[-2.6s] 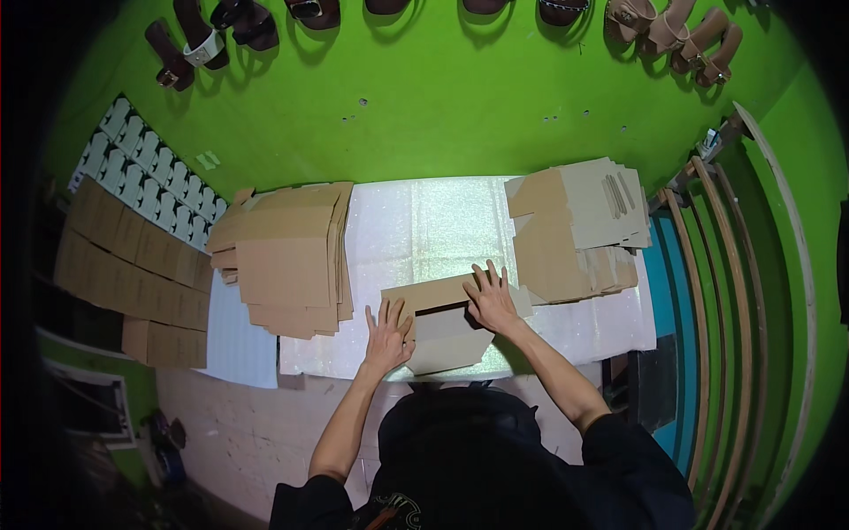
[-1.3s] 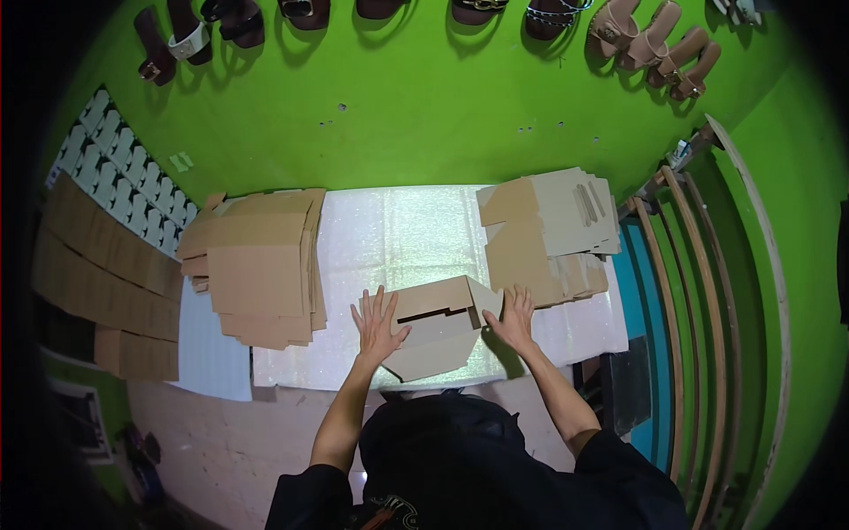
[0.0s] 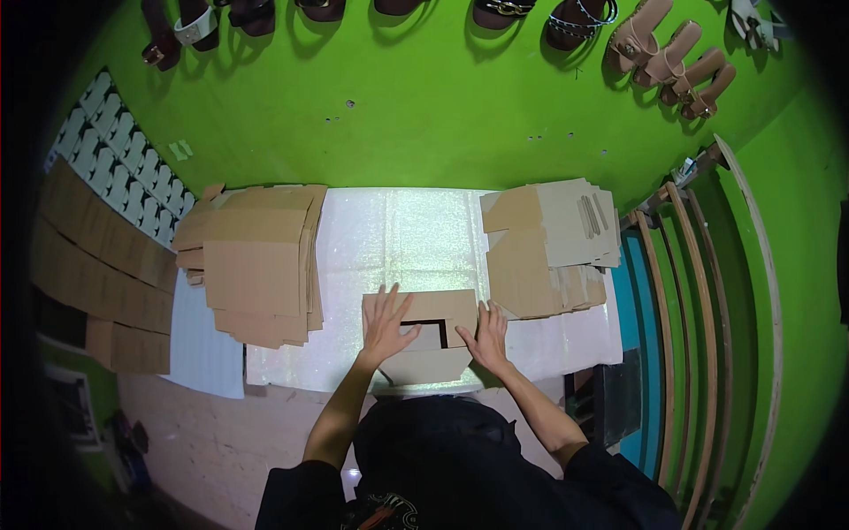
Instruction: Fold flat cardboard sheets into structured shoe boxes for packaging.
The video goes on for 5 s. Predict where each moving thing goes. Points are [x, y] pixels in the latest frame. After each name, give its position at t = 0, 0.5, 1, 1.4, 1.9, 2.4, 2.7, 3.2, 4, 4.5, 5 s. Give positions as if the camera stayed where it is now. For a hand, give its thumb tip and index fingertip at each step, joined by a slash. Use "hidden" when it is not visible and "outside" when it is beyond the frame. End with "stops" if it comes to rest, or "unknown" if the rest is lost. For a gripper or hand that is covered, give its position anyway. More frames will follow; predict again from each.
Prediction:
brown cardboard shoe box: [422, 331] [420, 333] [418, 324] [418, 320] [418, 320] [417, 319] [418, 322] [419, 320] [416, 295] [418, 310] [416, 344]
left hand: [414, 328]/[410, 295] [362, 374]/[360, 343] [377, 364]/[365, 343] [381, 347]/[360, 322] [382, 353]/[396, 333] [383, 339]/[373, 313] [388, 364]/[385, 293] [396, 346]/[384, 286] [358, 285]/[351, 292] [363, 337]/[340, 311] [383, 371]/[354, 322]
right hand: [457, 330]/[480, 304] [481, 352]/[483, 327] [460, 356]/[472, 328] [443, 347]/[449, 317] [433, 354]/[435, 327] [442, 336]/[457, 308] [454, 355]/[450, 291] [449, 342]/[456, 287] [470, 280]/[482, 285] [466, 330]/[492, 302] [447, 365]/[466, 316]

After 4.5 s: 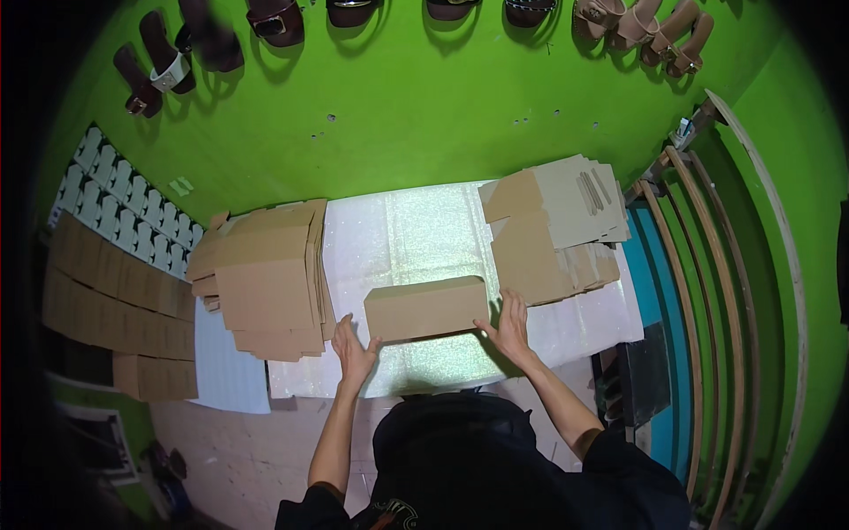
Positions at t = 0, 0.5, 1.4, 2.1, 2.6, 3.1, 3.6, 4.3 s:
brown cardboard shoe box: [427, 309] [429, 343] [428, 343] [433, 348] stops
left hand: [378, 340]/[353, 318] [400, 373]/[368, 327] [407, 369]/[364, 323] [383, 423]/[384, 397] [382, 429]/[389, 412] [414, 383]/[409, 365] [423, 351]/[416, 326] [406, 336]/[398, 305]
right hand: [477, 323]/[501, 292] [462, 360]/[476, 309] [442, 312]/[447, 310] [463, 405]/[468, 398] [463, 415]/[463, 410] [464, 384]/[468, 376] [446, 338]/[447, 312] [451, 329]/[459, 299]

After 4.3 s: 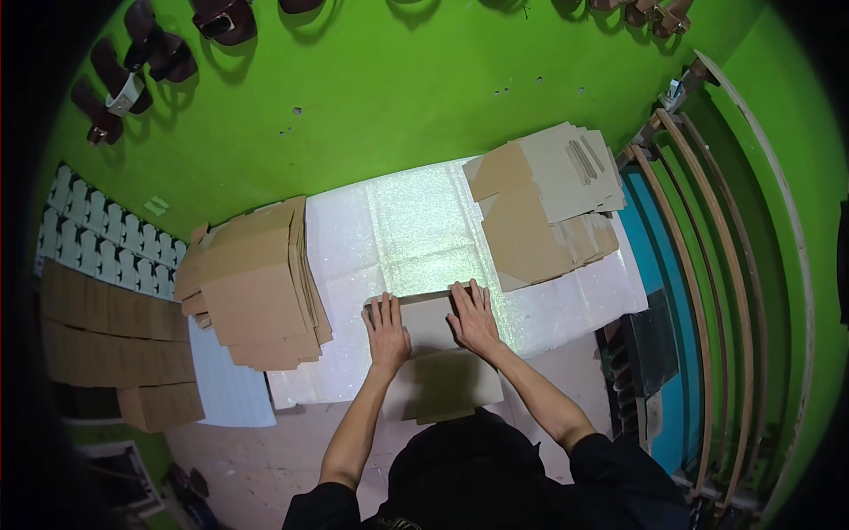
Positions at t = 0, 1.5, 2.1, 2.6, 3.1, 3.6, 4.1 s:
left hand: [404, 329]/[392, 297] [379, 341]/[362, 315] [386, 366]/[365, 345] [400, 354]/[374, 330] [400, 355]/[373, 327] [403, 319]/[387, 289] [409, 326]/[394, 294]
right hand: [450, 317]/[455, 285] [479, 328]/[482, 300] [474, 346]/[490, 315] [474, 345]/[490, 313] [455, 307]/[466, 276] [456, 309]/[463, 290] [450, 312]/[451, 283]

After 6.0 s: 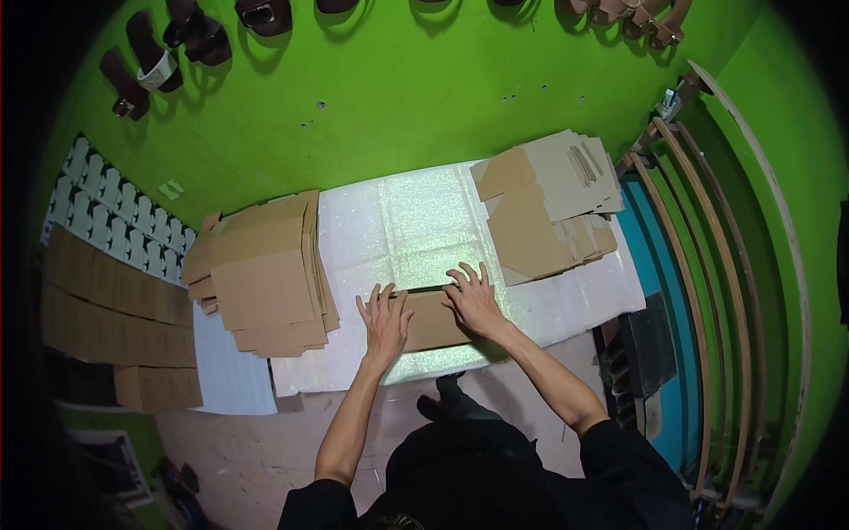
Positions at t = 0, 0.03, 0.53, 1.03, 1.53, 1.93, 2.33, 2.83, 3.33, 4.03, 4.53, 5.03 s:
brown cardboard shoe box: [431, 321] [431, 319] [431, 321] [429, 321] [435, 312] [429, 318] [401, 316] [394, 308] [404, 357] [289, 453] [171, 449] [119, 396]
left hand: [410, 313]/[404, 294] [410, 311]/[404, 292] [409, 309]/[404, 291] [442, 355]/[432, 313] [406, 331]/[382, 300] [466, 374]/[441, 334] [399, 364]/[379, 333] [391, 350]/[379, 322] [386, 390]/[383, 362] [288, 473]/[275, 453] [185, 474]/[162, 458] [128, 421]/[112, 403]
right hand: [445, 303]/[448, 290] [445, 301]/[448, 289] [444, 301]/[444, 287] [455, 301]/[435, 286] [469, 305]/[467, 296] [441, 287]/[443, 267] [445, 289]/[457, 273] [418, 345]/[417, 311] [421, 400]/[431, 378] [315, 486]/[316, 478] [205, 481]/[191, 474] [144, 428]/[127, 410]

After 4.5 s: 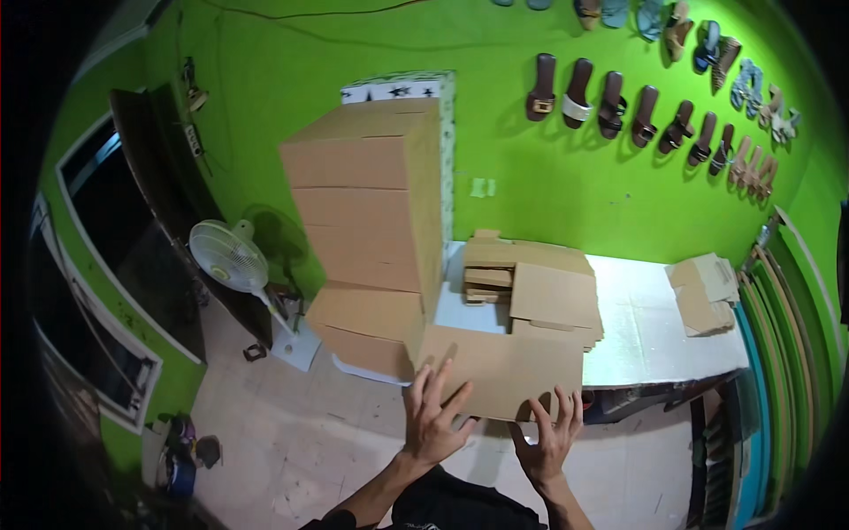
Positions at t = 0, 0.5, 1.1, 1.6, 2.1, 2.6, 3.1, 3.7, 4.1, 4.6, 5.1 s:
brown cardboard shoe box: [500, 375] [357, 309] [363, 297] [363, 298] [363, 298] [363, 298] [363, 298] [364, 298] [366, 299] [366, 301] [368, 314]
left hand: [468, 422]/[469, 387] [338, 344]/[331, 309] [347, 333]/[345, 297] [346, 342]/[342, 301] [490, 422]/[490, 385] [483, 391]/[479, 353] [326, 340]/[315, 301] [324, 326]/[326, 295] [321, 324]/[324, 296] [326, 327]/[324, 294] [405, 384]/[408, 349]
right hand: [514, 425]/[530, 402] [370, 362]/[378, 327] [371, 341]/[383, 306] [367, 354]/[391, 315] [494, 428]/[535, 398] [533, 429]/[571, 394] [415, 355]/[411, 317] [409, 340]/[386, 306] [406, 342]/[384, 306] [397, 338]/[383, 305] [458, 385]/[462, 350]

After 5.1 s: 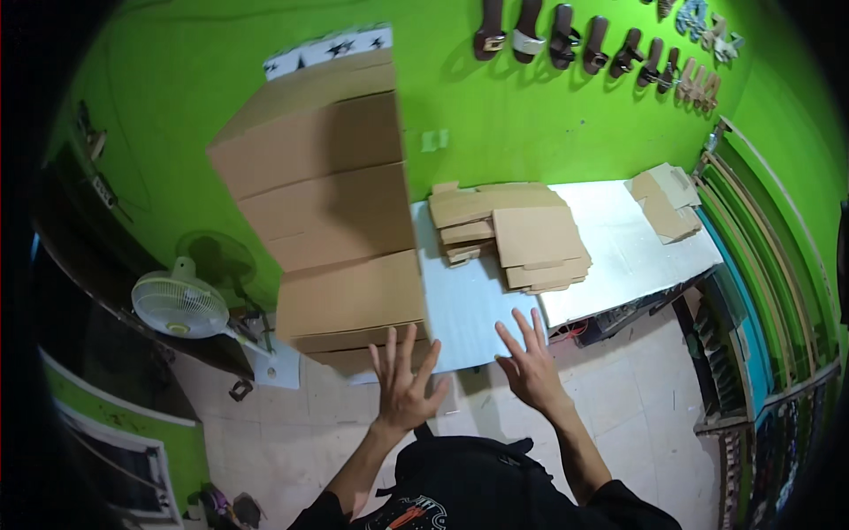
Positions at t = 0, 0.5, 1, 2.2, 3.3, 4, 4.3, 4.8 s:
flat die-cut cardboard sheet: [663, 204] [663, 204] [663, 204] [665, 204] [655, 221] [654, 227] [648, 215] [644, 237]
left hand: [446, 382]/[440, 344] [619, 391]/[625, 358] [682, 332]/[685, 307] [683, 246]/[675, 226] [663, 266]/[650, 261] [630, 268]/[629, 268] [624, 242]/[623, 242] [625, 255]/[624, 256]
right hand: [501, 361]/[500, 326] [628, 384]/[642, 357] [694, 337]/[701, 320] [705, 242]/[703, 231] [676, 232]/[676, 232] [681, 246]/[681, 246] [668, 233]/[666, 222] [642, 241]/[636, 230]

